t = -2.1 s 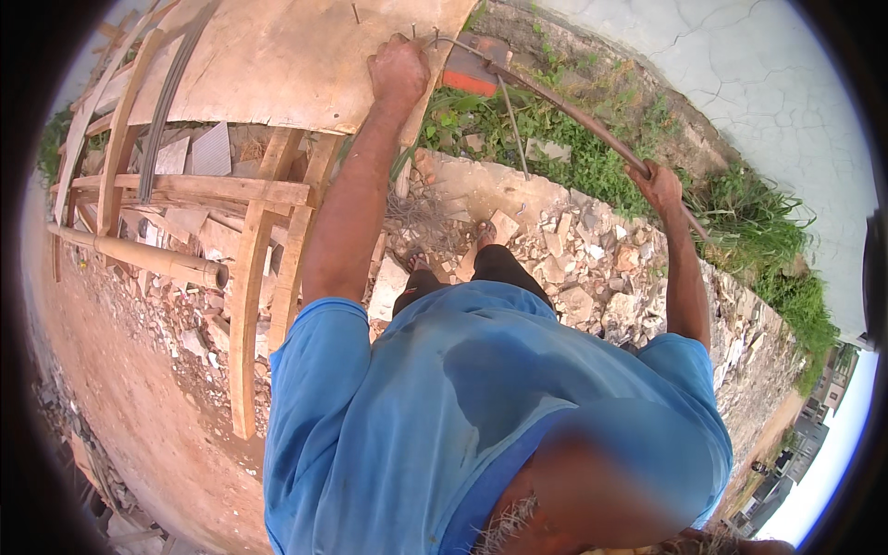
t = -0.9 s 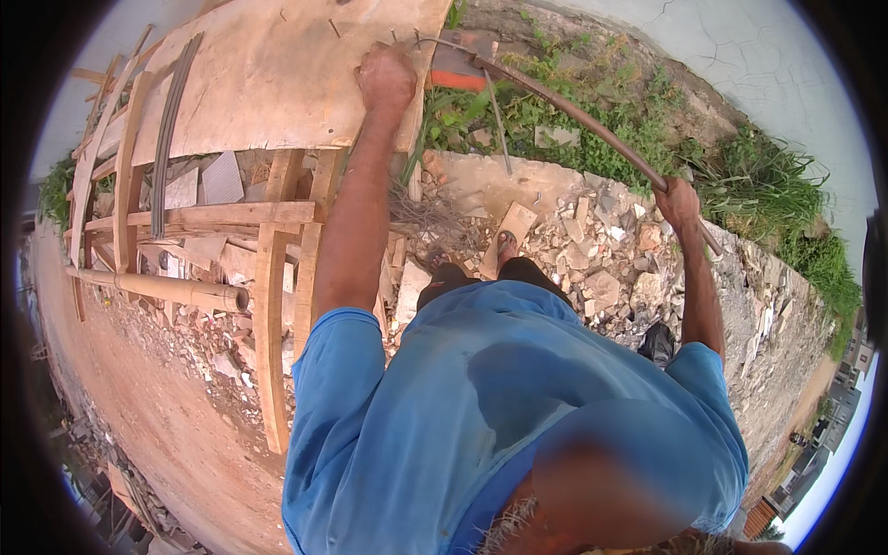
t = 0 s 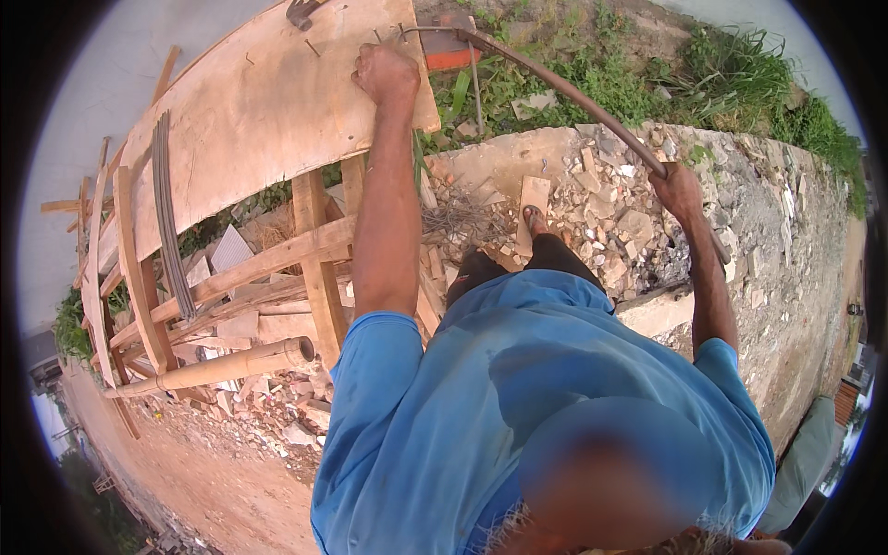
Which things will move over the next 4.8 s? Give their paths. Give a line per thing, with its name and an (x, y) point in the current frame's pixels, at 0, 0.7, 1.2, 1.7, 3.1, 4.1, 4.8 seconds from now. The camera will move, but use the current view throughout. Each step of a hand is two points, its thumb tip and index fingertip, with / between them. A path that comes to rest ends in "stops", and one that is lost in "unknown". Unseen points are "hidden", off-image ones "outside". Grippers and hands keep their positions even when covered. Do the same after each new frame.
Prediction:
long rusty rebar bending bar: (605, 118) (566, 114) (547, 122) (575, 137) outside (478, 40) (542, 4)
thin steel rebar rod: (427, 28) (423, 31) (422, 32) (422, 34) outside (409, 35) (420, 58)
left hand: (398, 51)/(392, 50) (393, 55)/(390, 46) (393, 62)/(388, 52) (394, 64)/(389, 54) outside/(396, 7) outside/(413, 11) (447, 10)/(423, 20)
right hand: (652, 177)/(658, 176) (618, 187)/(627, 189) (589, 181)/(599, 186) (607, 185)/(621, 190) outside/(492, 3) (485, 52)/(484, 53) (576, 9)/(578, 8)

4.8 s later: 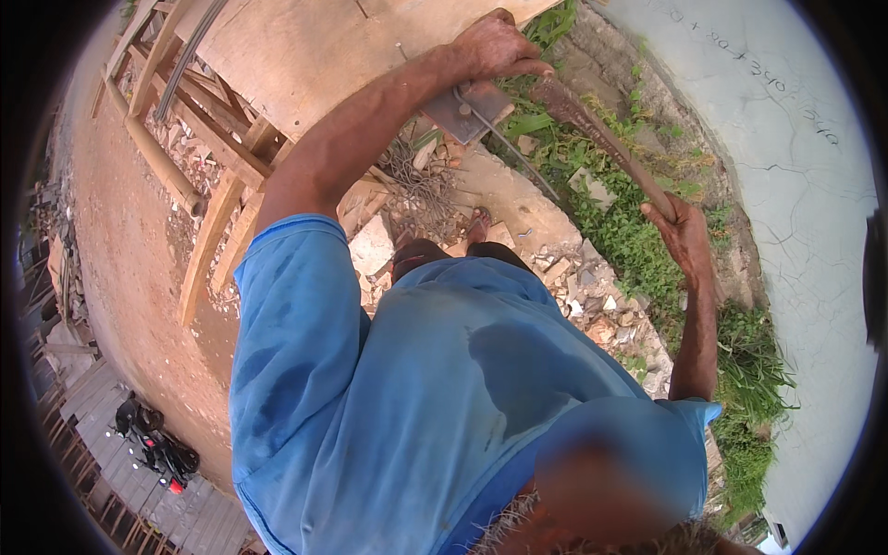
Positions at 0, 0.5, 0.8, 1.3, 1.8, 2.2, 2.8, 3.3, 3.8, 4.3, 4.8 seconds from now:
long rusty rebar bending bar: (627, 164) (634, 128) (629, 123) (622, 132) (627, 148) (598, 222) (571, 270) (502, 297) (558, 288) (672, 114) (712, 143)
thin steel rebar rod: (469, 86) (470, 91) (468, 92) (466, 91) (466, 86) (483, 81) (512, 74) (513, 72) (502, 62) (574, 64) (613, 48)
left hand: (543, 73)/(522, 57) (550, 79)/(522, 62) (549, 78)/(520, 62) (546, 76)/(523, 62) (546, 70)/(519, 60) (558, 67)/(531, 54) (572, 60)/(559, 44) (575, 59)/(559, 43) (565, 58)/(558, 46) (602, 65)/(595, 59) (635, 38)/(626, 50)
right hand: (641, 205)/(652, 203) (649, 134)/(654, 128) (642, 125)/(650, 120) (676, 138)/(691, 141) (688, 168)/(698, 174) (635, 295)/(641, 301) (569, 342)/(570, 352) (478, 358)/(492, 362) (548, 334)/(548, 342) (640, 124)/(650, 127) (664, 152)/(664, 160)

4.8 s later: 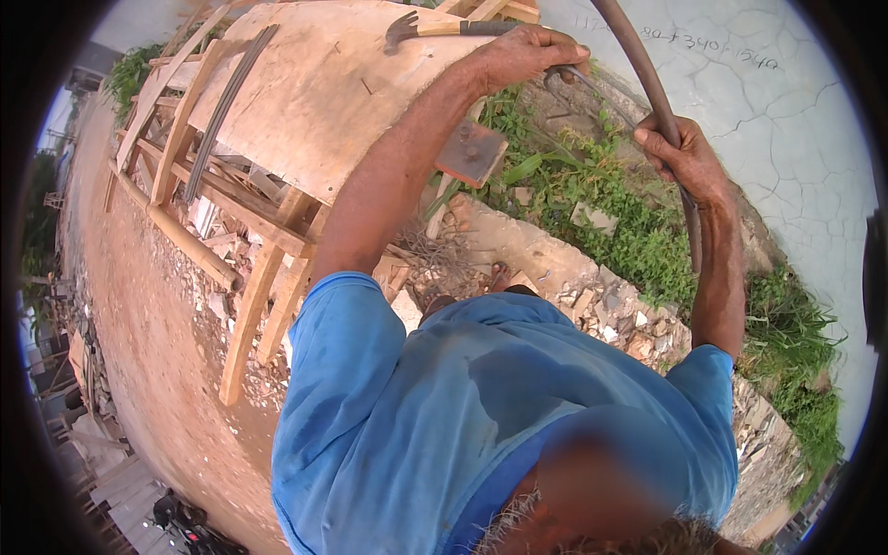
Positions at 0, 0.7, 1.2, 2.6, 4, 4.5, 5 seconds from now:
long rusty rebar bending bar: (662, 111) (505, 168) (508, 168) (606, 144) (629, 232) (594, 271) (581, 282)
thin steel rebar rod: (566, 69) (463, 125) (472, 147) (479, 156) (491, 150) (503, 141) (511, 130)
left hand: (578, 55)/(576, 68) (495, 89)/(490, 85) (529, 98)/(522, 78) (538, 104)/(530, 94) (545, 97)/(539, 97) (548, 92)/(544, 87) (554, 79)/(550, 74)
right hand: (630, 134)/(634, 142) (518, 182)/(515, 164) (521, 189)/(525, 178) (640, 141)/(646, 136) (647, 258)/(661, 257) (611, 292)/(623, 313) (589, 305)/(597, 330)

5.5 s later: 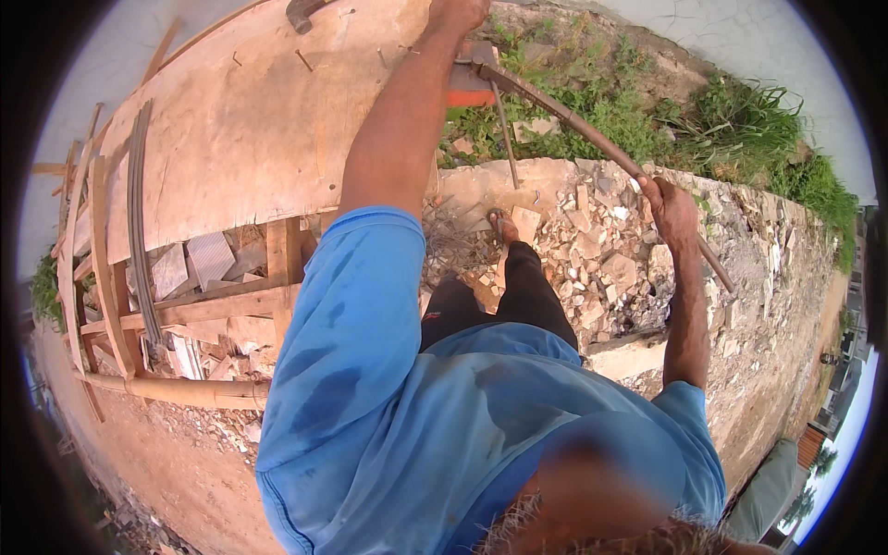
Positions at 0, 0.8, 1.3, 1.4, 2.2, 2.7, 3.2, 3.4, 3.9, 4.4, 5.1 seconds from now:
long rusty rebar bending bar: (624, 161) (604, 205) (621, 157) (612, 160) (620, 233) (587, 230) (604, 204) (612, 191) (636, 146) (597, 52) (567, 67)
thin steel rebar rod: (465, 61) (456, 58) (428, 53) (428, 50) (454, 228) hidden hidden hidden hidden hidden hidden
thin steel rebar rod: hidden hidden hidden hidden hidden hidden hidden (148, 195) (293, 46) (467, 53) (458, 72)
left hand: outside outside outside outside (485, 234)/(476, 220) (539, 223)/(538, 199) (146, 272)/(146, 275) (143, 269)/(141, 271) (194, 165)/(187, 166) (395, 51)/(383, 43) (424, 78)/(388, 63)
right hand: (640, 177)/(652, 199) (608, 231)/(621, 259) (589, 185)/(591, 194) (572, 169)/(569, 175) (615, 253)/(623, 263) (597, 248)/(605, 255) (598, 247)/(605, 255) (598, 254)/(606, 262) (626, 175)/(629, 180) (599, 82)/(594, 83) (585, 96)/(589, 101)

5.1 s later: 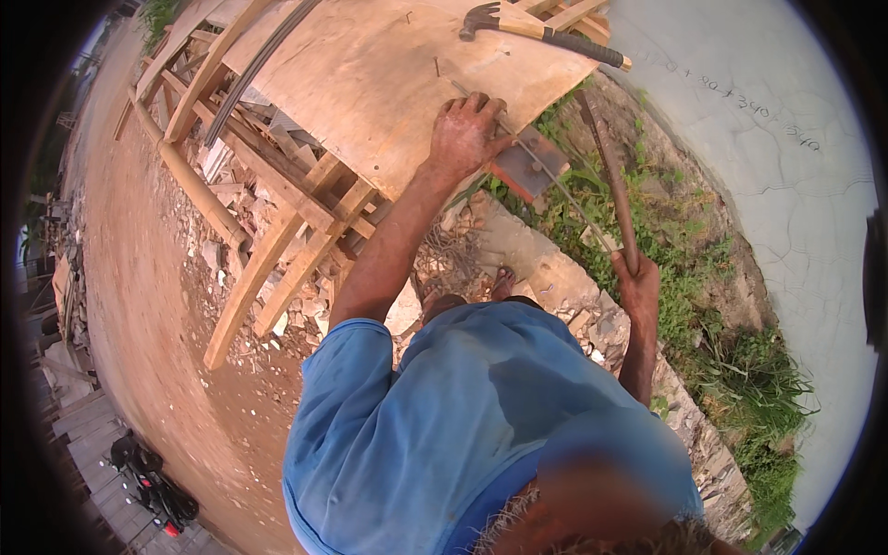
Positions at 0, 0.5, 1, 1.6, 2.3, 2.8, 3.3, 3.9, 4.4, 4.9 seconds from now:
long rusty rebar bending bar: (624, 222) (614, 215) (618, 242) (650, 237) (650, 208) (654, 206) (608, 306) (568, 342) (535, 334) (545, 224)
thin steel rebar rod: (537, 160) (525, 152) (534, 167) (549, 190) (550, 195) (557, 198) (532, 196) (522, 196) (527, 185) (564, 179)
left hand: (511, 144)/(498, 113) (504, 137)/(487, 109) (513, 138)/(497, 107) (512, 135)/(501, 110) (511, 125)/(501, 105) (598, 281)/(602, 281) (488, 278)/(498, 289) (460, 243)/(462, 247) (438, 224)/(433, 228) (477, 282)/(472, 282)
right hand: (614, 253)/(618, 259) (606, 245)/(610, 248) (603, 266)/(605, 263) (656, 251)/(667, 253) (660, 217)/(663, 217) (664, 214)/(667, 215) (594, 313)/(614, 316) (560, 320)/(575, 325) (523, 326)/(539, 333) (521, 221)/(521, 220)

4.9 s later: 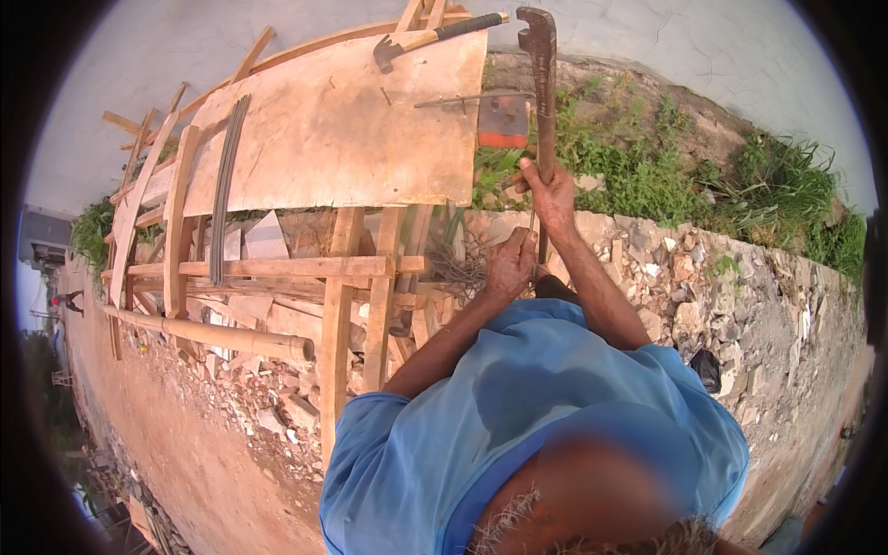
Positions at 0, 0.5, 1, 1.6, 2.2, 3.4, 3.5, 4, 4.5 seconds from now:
long rusty rebar bending bar: (545, 153) (592, 103) (536, 103) (531, 113) (550, 119) (598, 103) (600, 101) (629, 135) (635, 193)
thin steel rebar rod: (533, 111) (508, 73) (480, 104) (474, 111) (477, 123) (475, 118) (476, 117) (478, 115) (488, 108)
left hand: (532, 235)/(527, 241) (466, 108)/(458, 88) (453, 140)/(448, 127) (445, 146)/(440, 141) (449, 133)/(447, 126) (452, 130)/(449, 122) (452, 128)/(450, 121) (450, 127)/(450, 117) (455, 116)/(453, 108)
right hand: (528, 161)/(526, 166) (557, 121)/(543, 122) (528, 123)/(531, 130) (515, 123)/(528, 131) (541, 131)/(548, 138) (609, 102)/(607, 99) (609, 101)/(607, 97) (632, 133)/(634, 132) (630, 200)/(639, 199)

